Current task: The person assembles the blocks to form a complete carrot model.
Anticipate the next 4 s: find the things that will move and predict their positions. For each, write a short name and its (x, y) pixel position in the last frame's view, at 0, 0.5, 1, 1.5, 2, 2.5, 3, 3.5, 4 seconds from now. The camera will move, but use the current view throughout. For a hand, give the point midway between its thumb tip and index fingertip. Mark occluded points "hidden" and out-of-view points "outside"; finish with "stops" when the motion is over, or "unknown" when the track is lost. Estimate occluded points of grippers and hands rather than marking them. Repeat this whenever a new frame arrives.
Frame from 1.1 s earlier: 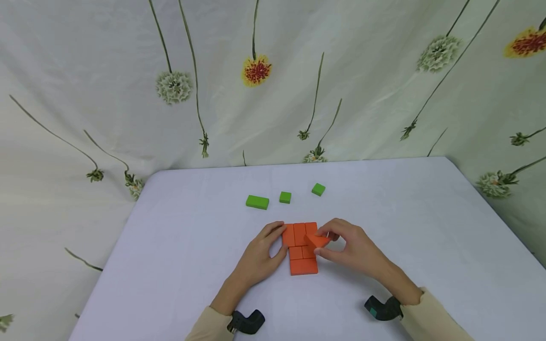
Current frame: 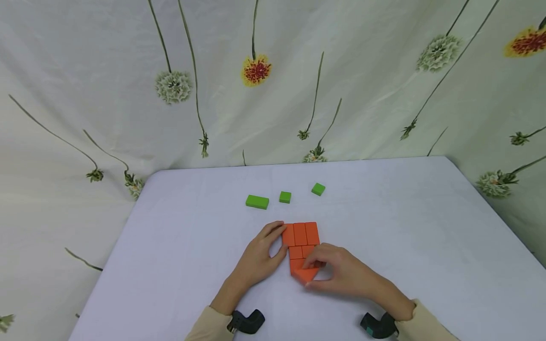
right hand: (295, 278) (293, 280) (293, 280) (294, 275) (296, 248) (298, 222) (291, 208) (272, 199) (273, 202)

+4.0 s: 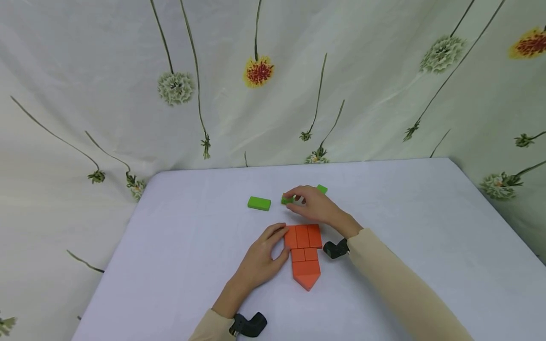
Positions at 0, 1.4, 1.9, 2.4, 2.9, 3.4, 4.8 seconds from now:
green rectangular block: (259, 203) (259, 203) (259, 203) (270, 208) (289, 215) (299, 217) (300, 220)
left hand: (278, 238) (257, 211) (246, 200) (255, 208) (273, 215) (283, 217) (277, 234)
right hand: (275, 203) (304, 236) stops

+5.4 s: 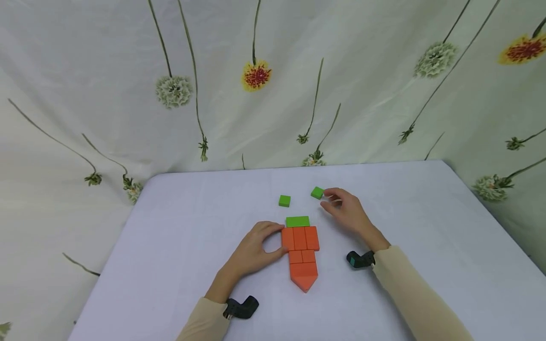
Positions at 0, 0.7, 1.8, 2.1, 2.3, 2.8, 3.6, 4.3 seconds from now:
small green square block: (317, 192) (317, 193) (286, 212) stops
small green square block: (284, 201) (284, 201) (284, 201) (283, 200) (282, 200) (282, 200) (300, 200) (311, 210)
right hand: (311, 199) (309, 193) (279, 209) (277, 211) (277, 211) (277, 202) (292, 200) (303, 211)

